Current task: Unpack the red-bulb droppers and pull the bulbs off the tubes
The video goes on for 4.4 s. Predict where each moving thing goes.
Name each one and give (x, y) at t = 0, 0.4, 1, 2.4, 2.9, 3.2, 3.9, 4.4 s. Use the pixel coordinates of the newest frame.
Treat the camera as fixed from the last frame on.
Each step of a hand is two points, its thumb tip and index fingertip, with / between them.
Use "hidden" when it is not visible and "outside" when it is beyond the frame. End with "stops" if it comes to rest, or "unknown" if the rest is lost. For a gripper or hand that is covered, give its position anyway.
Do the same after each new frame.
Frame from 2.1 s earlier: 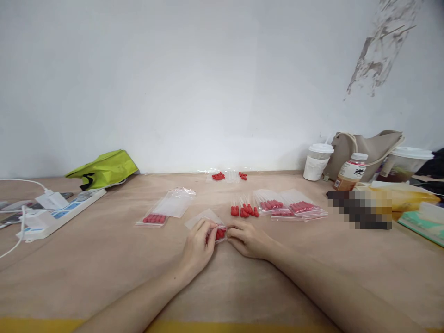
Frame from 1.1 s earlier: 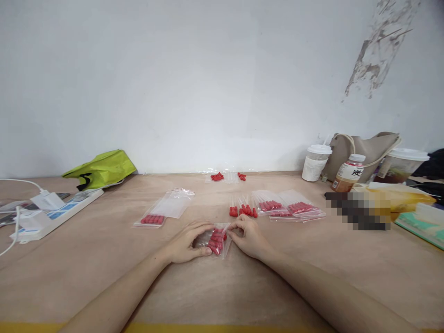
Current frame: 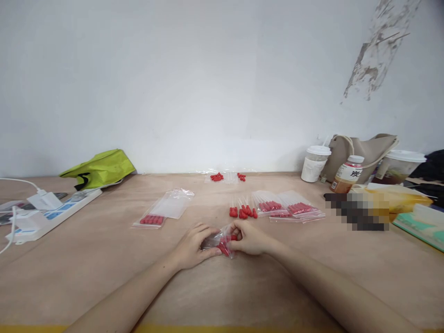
bunch of red-bulb droppers: (228, 239) (239, 238) (240, 234) (218, 205) (230, 210) stops
bunch of red-bulb droppers: (223, 249) (223, 249) (223, 249) (223, 249) (223, 249) (223, 249) (221, 245) (233, 239)
left hand: (221, 251)/(222, 233) (220, 250)/(221, 232) (220, 249)/(221, 231) (223, 200)/(221, 204) (230, 205)/(226, 205) (224, 202)/(221, 205) (217, 247)/(224, 232) (215, 248)/(221, 231)
right hand: (228, 245)/(228, 239) (241, 230)/(240, 225) (246, 242)/(239, 228) (217, 208)/(216, 204) (242, 213)/(240, 214) (239, 231)/(239, 233) (225, 253)/(224, 250) (238, 245)/(235, 237)

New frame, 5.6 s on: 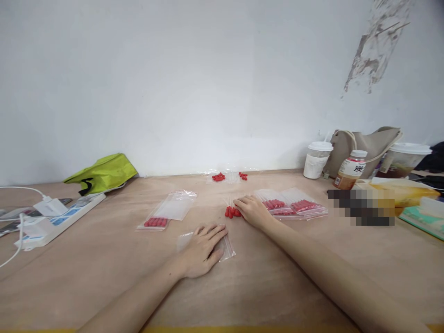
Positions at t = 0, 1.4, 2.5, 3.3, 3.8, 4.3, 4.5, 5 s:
clear zip bag: (210, 244) (214, 255) (174, 204) (171, 208) stops
clear zip bag: (160, 215) (160, 215) (160, 215) (164, 234) (169, 256) (220, 255) (221, 244) (219, 251)
left hand: (222, 251)/(230, 231) (225, 256)/(225, 223) (172, 199)/(166, 197) unknown
right hand: (237, 206)/(235, 206) (230, 231)/(227, 233) (236, 241)/(236, 237) (236, 241)/(235, 238) (236, 240)/(235, 238) (238, 240)/(237, 231) (239, 230)/(243, 234) (236, 238)/(242, 246)

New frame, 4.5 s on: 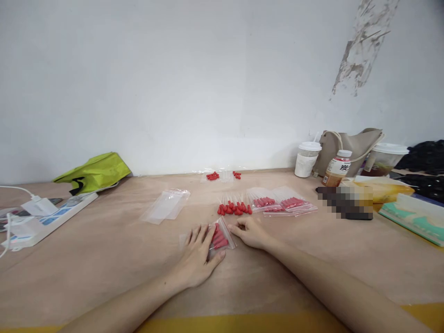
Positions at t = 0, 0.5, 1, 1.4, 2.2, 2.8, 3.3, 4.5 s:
clear zip bag: (210, 239) (208, 246) (209, 247) (208, 248) (209, 251) (210, 244) (205, 244) (210, 246)
bunch of red-bulb droppers: hidden hidden hidden hidden hidden hidden (217, 241) (235, 241)
left hand: (221, 252)/(216, 225) (222, 229)/(231, 229) (227, 230)/(226, 236) (222, 229)/(223, 238) (224, 237)/(222, 245) (214, 250)/(221, 228) (208, 253)/(214, 230) (208, 257)/(216, 234)
right hand: (230, 227)/(234, 231) (227, 235)/(233, 242) (224, 237)/(233, 243) (233, 234)/(228, 231) unknown

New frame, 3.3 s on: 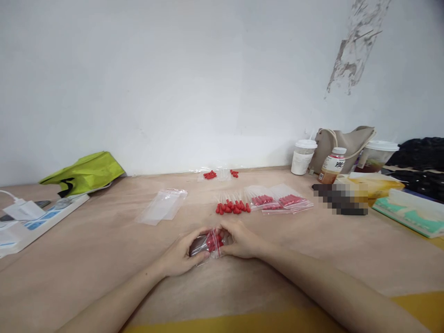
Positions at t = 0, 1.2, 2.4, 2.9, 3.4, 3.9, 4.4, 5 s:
bunch of red-bulb droppers: (216, 240) (235, 240) (223, 225) (206, 205) (207, 207) (209, 209) stops
left hand: (208, 253)/(213, 229) (208, 257)/(215, 233) (223, 211)/(228, 215) (215, 200)/(212, 203) unknown
right hand: (218, 254)/(218, 238) (240, 248)/(231, 240) (221, 229)/(221, 223) (244, 224)/(242, 224) (243, 229)/(241, 229) (244, 231)/(242, 232) (235, 234)/(232, 232) (216, 249)/(216, 231)

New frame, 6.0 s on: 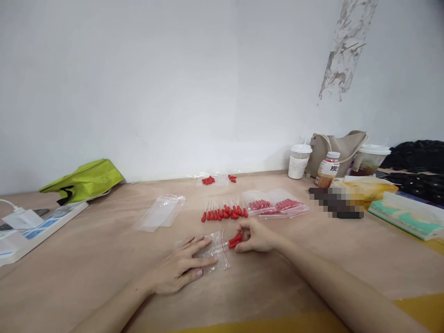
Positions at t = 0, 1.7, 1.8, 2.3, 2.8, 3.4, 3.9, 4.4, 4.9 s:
clear zip bag: (204, 253) (198, 257) (198, 257) (198, 257) (198, 257) (203, 253) (204, 255) (167, 247) (148, 220)
bunch of red-bulb droppers: (234, 241) hidden hidden hidden (218, 209) (215, 212) stops
right hand: (237, 251)/(238, 240) (250, 242)/(240, 229) (250, 242)/(240, 230) (249, 243)/(241, 232) (250, 244)/(240, 232) (243, 249)/(239, 245) (234, 291)/(224, 274) (262, 216)/(260, 216) (261, 205)/(275, 201)

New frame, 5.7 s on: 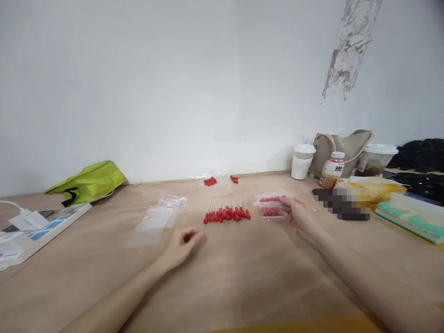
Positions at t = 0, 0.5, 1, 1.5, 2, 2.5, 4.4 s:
zip bag of red-bulb droppers: (274, 201) (264, 248) (251, 254) (248, 254) (245, 256) (244, 260) (239, 248)
left hand: (202, 231)/(203, 237) (246, 249)/(246, 247) unknown

